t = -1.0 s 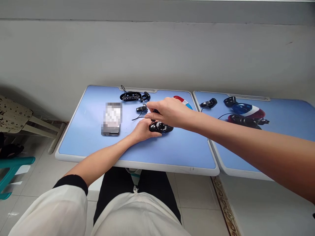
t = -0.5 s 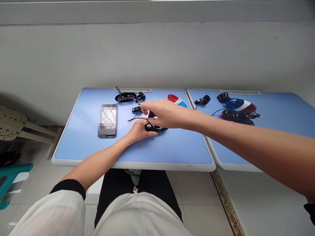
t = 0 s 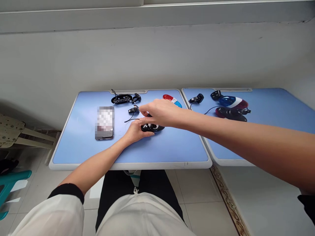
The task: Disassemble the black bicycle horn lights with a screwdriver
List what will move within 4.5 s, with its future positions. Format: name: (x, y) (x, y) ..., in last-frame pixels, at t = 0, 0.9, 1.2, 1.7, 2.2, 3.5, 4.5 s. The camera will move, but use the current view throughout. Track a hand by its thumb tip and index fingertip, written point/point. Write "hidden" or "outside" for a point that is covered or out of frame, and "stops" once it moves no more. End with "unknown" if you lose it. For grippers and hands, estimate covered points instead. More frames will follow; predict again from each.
black-handled screwdriver: (149, 115) (155, 110) (174, 113) (172, 113) (164, 108) (165, 111) (167, 110)
right hand: (143, 120)/(145, 119) (153, 119)/(152, 117) (167, 118)/(171, 117) (165, 117)/(168, 116) (156, 114)/(163, 113) (159, 116)/(161, 112) (161, 112)/(165, 112)

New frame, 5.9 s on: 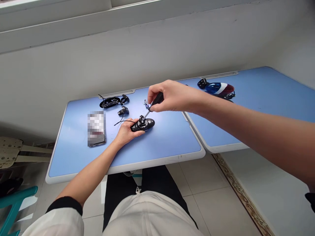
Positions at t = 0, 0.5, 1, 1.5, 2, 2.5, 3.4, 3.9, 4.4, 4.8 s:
black oval horn light base: (143, 125) (143, 127) (143, 126) (144, 126) (143, 125) (146, 125) (150, 124) (146, 120) (139, 114) (136, 111)
black-handled screwdriver: (154, 105) (166, 124) (160, 113) (153, 108) (168, 110) (167, 147) (171, 147) (173, 146) (190, 135) (189, 133)
small black mounting clamp: (142, 119) (143, 121) (143, 107) (141, 105) stops
red, white and blue light cover: hidden hidden hidden hidden hidden hidden (164, 126) (157, 126) (168, 117) (168, 115)
left hand: (145, 132)/(142, 122) (145, 133)/(143, 122) (145, 133)/(143, 123) (143, 133)/(143, 121) (146, 132)/(144, 121) (149, 131)/(145, 120) (152, 130)/(148, 121) (149, 126)/(146, 117) (142, 120)/(138, 111) (139, 116)/(135, 109)
right hand: (151, 111)/(152, 108) (147, 120)/(146, 115) (142, 110)/(141, 109) (140, 106)/(140, 106) (149, 105)/(148, 103) (150, 128)/(147, 119) (154, 130)/(154, 124) (155, 129)/(155, 122) (170, 120)/(167, 113) (171, 118)/(167, 110)

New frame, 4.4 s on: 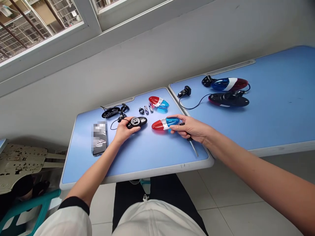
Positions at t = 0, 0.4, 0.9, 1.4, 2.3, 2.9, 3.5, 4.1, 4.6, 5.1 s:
black oval horn light base: (137, 122) (134, 120) (130, 120) (130, 122) (132, 121) (133, 123) (135, 125) (136, 125) (138, 127) (143, 125)
black-handled screwdriver: (191, 142) (191, 139) (187, 136) (185, 139) (185, 132) (175, 117) (159, 139) (160, 137) (161, 138) (160, 140)
red, white and blue light cover: (165, 124) (166, 122) (164, 119) (166, 115) (157, 120) (160, 100) stops
left hand: (140, 128)/(136, 119) (137, 124)/(134, 117) (131, 122)/(131, 121) (130, 125)/(129, 126) (133, 126)/(132, 122) (134, 127)/(132, 121) (138, 130)/(136, 122) (139, 130)/(137, 122) (140, 136)/(132, 121) (143, 125)/(145, 125)
right hand: (167, 127)/(166, 119) (168, 125)/(167, 115) (167, 122)/(166, 112) (170, 118)/(174, 112) (164, 119)/(170, 116) (166, 103)/(172, 101) (144, 120)/(146, 124) (145, 120)/(150, 123) (144, 121)/(150, 124) (144, 123)/(150, 126)

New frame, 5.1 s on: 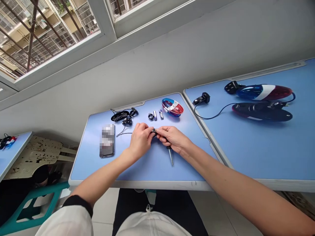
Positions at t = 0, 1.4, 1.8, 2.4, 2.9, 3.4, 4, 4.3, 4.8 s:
black oval horn light base: (152, 132) (147, 135) (146, 133) (146, 133) (146, 134) (146, 134) (139, 139) (138, 140) (142, 138)
black-handled screwdriver: (169, 150) (170, 151) (168, 150) (166, 146) (165, 147) (167, 147) (169, 140) (166, 138) hidden
left hand: (152, 132)/(153, 132) (135, 145)/(134, 139) (142, 140)/(141, 133) (138, 135)/(138, 138) (138, 136)/(137, 139) (138, 136)/(136, 138) (136, 138)/(132, 142) stops
right hand: (153, 130)/(159, 134) (155, 130)/(160, 134) (150, 128)/(159, 133) (150, 129)/(159, 133) (149, 130)/(159, 133) (149, 130)/(159, 133) (142, 138)/(141, 140) (144, 138)/(144, 142) (152, 118)/(151, 121)

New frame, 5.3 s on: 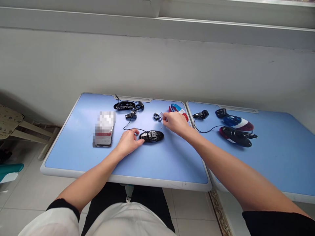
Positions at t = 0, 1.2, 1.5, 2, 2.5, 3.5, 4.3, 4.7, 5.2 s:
black oval horn light base: (152, 136) (156, 136) (154, 136) (153, 134) (153, 131) (146, 128) (148, 129) stops
black-handled screwdriver: hidden (178, 137) (176, 136) (172, 151) (161, 149) (162, 149) (162, 149) (160, 147) (160, 146)
blue and silver battery: hidden hidden hidden hidden hidden (149, 128) (151, 129) (153, 130) (157, 130)
blue and silver battery: hidden (156, 134) (153, 134) (151, 134) (151, 134) (143, 128) (145, 130) stops
left hand: (143, 141)/(141, 138) (158, 123)/(159, 135) (155, 125)/(161, 134) (153, 123)/(157, 130) (152, 125)/(154, 125) (142, 119)/(152, 127) (145, 119)/(154, 129) stops
right hand: (167, 121)/(163, 122) (165, 129)/(160, 124) (165, 132)/(160, 126) (158, 131)/(161, 126) (155, 131)/(154, 124) (155, 132)/(152, 127) (155, 127)/(156, 129) (155, 127)/(159, 130) (158, 130)/(159, 128)

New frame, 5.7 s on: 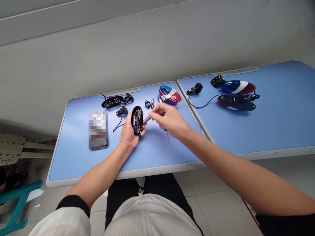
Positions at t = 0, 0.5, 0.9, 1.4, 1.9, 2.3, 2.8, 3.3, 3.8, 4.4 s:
black-handled screwdriver: (166, 131) (184, 113) (180, 115) (175, 118) (169, 121) (168, 120) (162, 123) hidden hidden hidden
blue and silver battery: (147, 119) (158, 104) stops
left hand: (131, 110)/(140, 116) (125, 110)/(136, 114) (125, 111)/(137, 115) (131, 111)/(138, 118) (132, 112)/(139, 120) (135, 113)/(139, 123) (132, 114)/(134, 124) (130, 116)/(132, 125) (132, 118)/(133, 126) (132, 120)/(132, 127)
right hand: (151, 113)/(155, 114) (159, 108)/(156, 106) (156, 109)/(155, 108) (139, 123)/(133, 117) (140, 126)/(135, 124) (141, 128)/(137, 129) (141, 130)/(136, 132) (138, 129)/(133, 131) stops

